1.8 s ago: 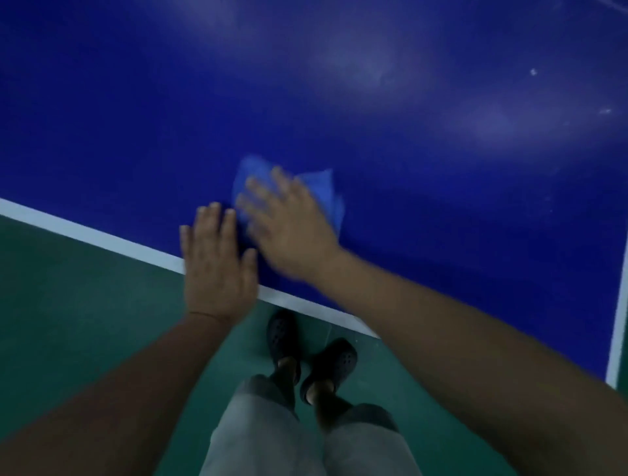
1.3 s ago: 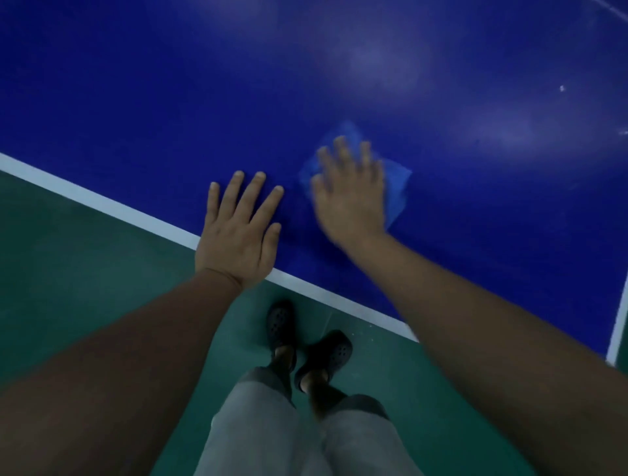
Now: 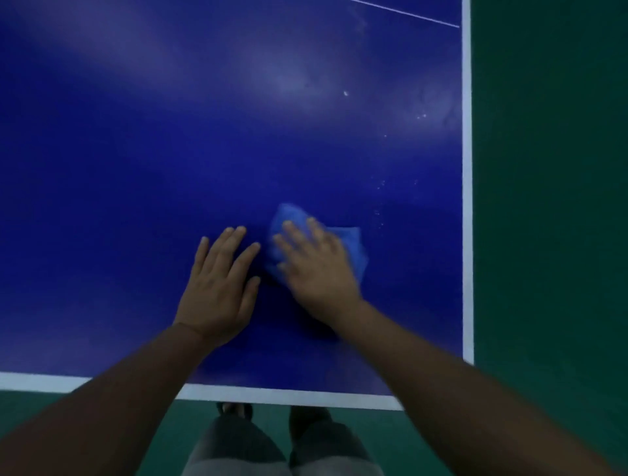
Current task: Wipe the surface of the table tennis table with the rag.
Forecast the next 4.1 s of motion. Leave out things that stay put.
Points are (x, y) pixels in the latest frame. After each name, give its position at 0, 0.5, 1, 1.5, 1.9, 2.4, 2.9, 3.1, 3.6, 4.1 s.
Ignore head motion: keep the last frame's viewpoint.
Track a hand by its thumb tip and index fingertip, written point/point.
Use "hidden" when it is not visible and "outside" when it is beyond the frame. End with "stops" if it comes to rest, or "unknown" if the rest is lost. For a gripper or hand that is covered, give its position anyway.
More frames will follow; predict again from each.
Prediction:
blue folded rag: (314, 250) (370, 248) (445, 247) (412, 159) (359, 199) (365, 203) (280, 192) (358, 81) (345, 41) (347, 39)
left hand: (254, 275)/(252, 246) (308, 250)/(300, 221) (306, 247)/(299, 224) (308, 245)/(297, 211) (304, 245)/(292, 214) (306, 247)/(293, 214) (248, 125)/(240, 108) (257, 137)/(250, 115) (254, 128)/(246, 110) (256, 140)/(249, 120)
right hand: (288, 258)/(286, 234) (347, 259)/(343, 233) (415, 249)/(417, 225) (386, 160)/(385, 146) (336, 214)/(330, 189) (339, 216)/(336, 192) (249, 210)/(236, 185) (329, 77)/(336, 63) (315, 31)/(325, 22) (321, 20)/(335, 6)

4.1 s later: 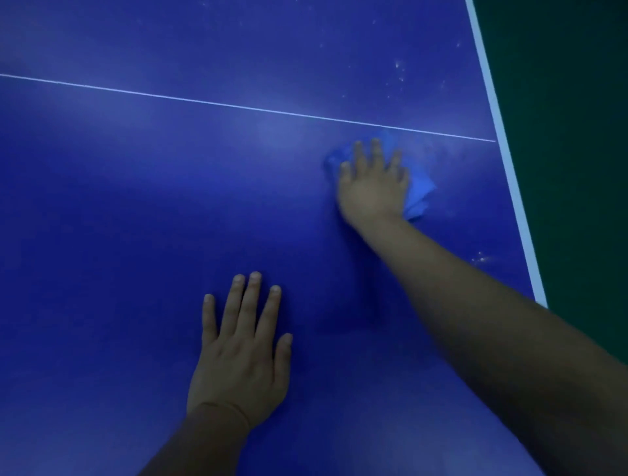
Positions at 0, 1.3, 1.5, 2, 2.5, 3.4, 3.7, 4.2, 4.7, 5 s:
blue folded rag: (379, 177) (522, 286) (401, 383) (481, 382) (414, 331) (320, 339) (208, 218) (403, 241) (406, 202) (315, 174)
left hand: (282, 333)/(268, 293) (289, 335)/(267, 289) (311, 350)/(270, 307) (426, 390)/(389, 353) (414, 396)/(372, 363) (404, 405)/(357, 374) (402, 404)/(358, 374) (406, 390)/(356, 373) (397, 272)/(351, 270) (394, 272)/(352, 266)
right hand: (347, 161)/(360, 140) (498, 267)/(513, 247) (376, 421)/(360, 373) (472, 426)/(439, 389) (408, 375)/(369, 351) (350, 357)/(320, 379) (188, 260)/(159, 230) (387, 268)/(359, 237) (394, 224)/(371, 202) (306, 191)/(284, 171)

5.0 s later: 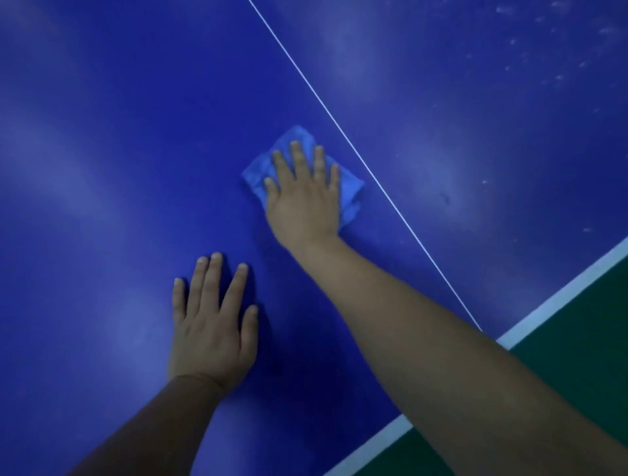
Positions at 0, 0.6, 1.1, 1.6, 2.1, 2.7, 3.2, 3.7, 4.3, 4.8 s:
blue folded rag: (302, 183) (398, 289) (395, 339) (431, 336) (426, 323) (548, 201) (578, 189) (384, 150) (460, 129) (490, 202)
left hand: (247, 304)/(234, 265) (256, 307)/(248, 269) (259, 307)/(250, 269) (257, 307)/(251, 268) (260, 304)/(250, 265) (386, 283)/(343, 260) stops
right hand: (274, 183)/(284, 156) (370, 273)/(386, 250) (364, 342)/(373, 306) (398, 335)/(401, 297) (402, 336)/(391, 297) (524, 203)/(517, 175) (553, 189)/(544, 164) (370, 166)/(348, 153) (438, 139)/(422, 118) (469, 218)/(448, 195)

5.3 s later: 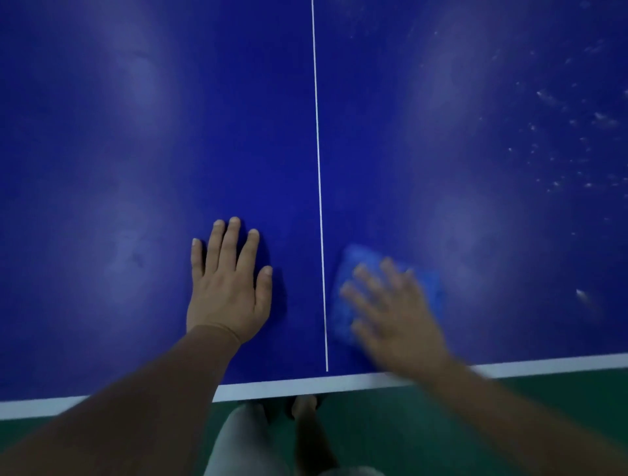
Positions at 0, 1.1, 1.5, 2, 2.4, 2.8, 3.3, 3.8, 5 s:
blue folded rag: (385, 299) (402, 334) (373, 317) (625, 312) outside (603, 311) outside outside (443, 154)
left hand: (262, 265)/(247, 232) (280, 277)/(280, 245) (284, 278)/(281, 245) (447, 311)/(433, 274) (498, 326)/(474, 291) (548, 335)/(529, 298) (544, 332)/(524, 300) (540, 330)/(520, 298) (321, 182)/(306, 162)
right hand: (355, 313)/(346, 282) (373, 337)/(377, 304) (340, 307)/(358, 274) (605, 281)/(623, 269) outside (583, 313)/(573, 284) (605, 322)/(599, 291) (605, 329)/(600, 297) (412, 153)/(412, 127)

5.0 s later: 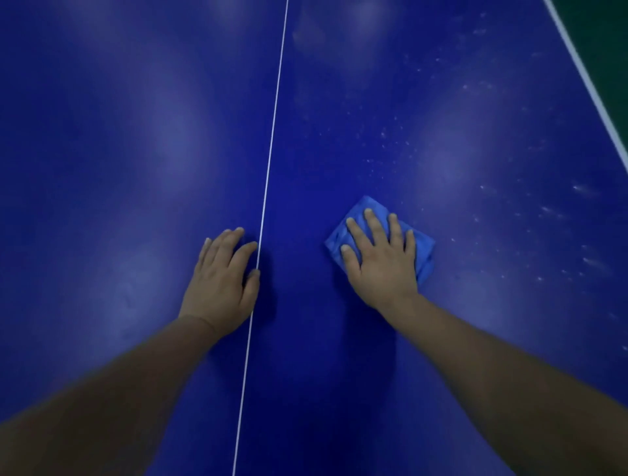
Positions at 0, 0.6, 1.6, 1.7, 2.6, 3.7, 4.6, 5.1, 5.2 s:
blue folded rag: (380, 246) (364, 157) (314, 90) (297, 145) (294, 114) (327, 145) (407, 117) (380, 82) (331, 123)
left hand: (253, 270)/(249, 248) (271, 179)/(265, 166) (270, 180)/(260, 155) (270, 178)/(261, 159) (272, 189)/(271, 174) stops
right hand: (348, 245)/(354, 219) (336, 154)/(344, 136) (289, 92)/(290, 79) (276, 160)/(265, 143) (268, 119)/(267, 104) (314, 157)/(302, 143) (385, 122)/(385, 106) (351, 79)/(354, 66) (315, 139)/(303, 127)

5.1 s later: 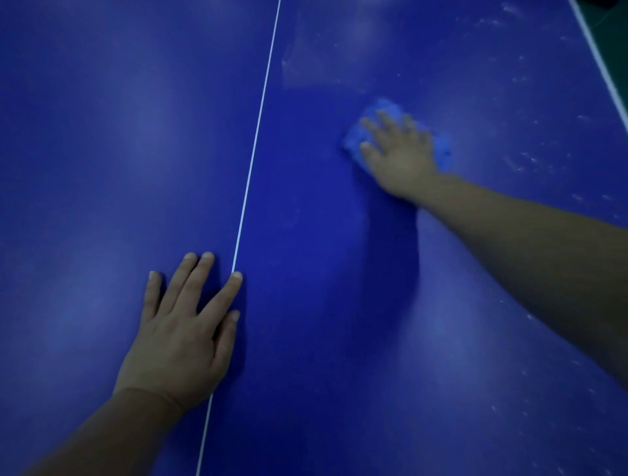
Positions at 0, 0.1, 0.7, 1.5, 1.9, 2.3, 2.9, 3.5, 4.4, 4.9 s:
blue folded rag: (396, 145) (326, 207) (427, 295) (460, 351) outside outside outside outside outside (549, 343)
left hand: (229, 312)/(231, 275) (228, 312)/(231, 274) (231, 314)/(232, 276) (236, 353)/(224, 289) outside/(302, 434) outside/(301, 431) outside/(298, 427) outside outside outside
right hand: (359, 140)/(362, 116) (303, 232)/(286, 205) (403, 317)/(386, 285) (423, 341)/(423, 301) outside outside outside outside outside (519, 354)/(502, 312)

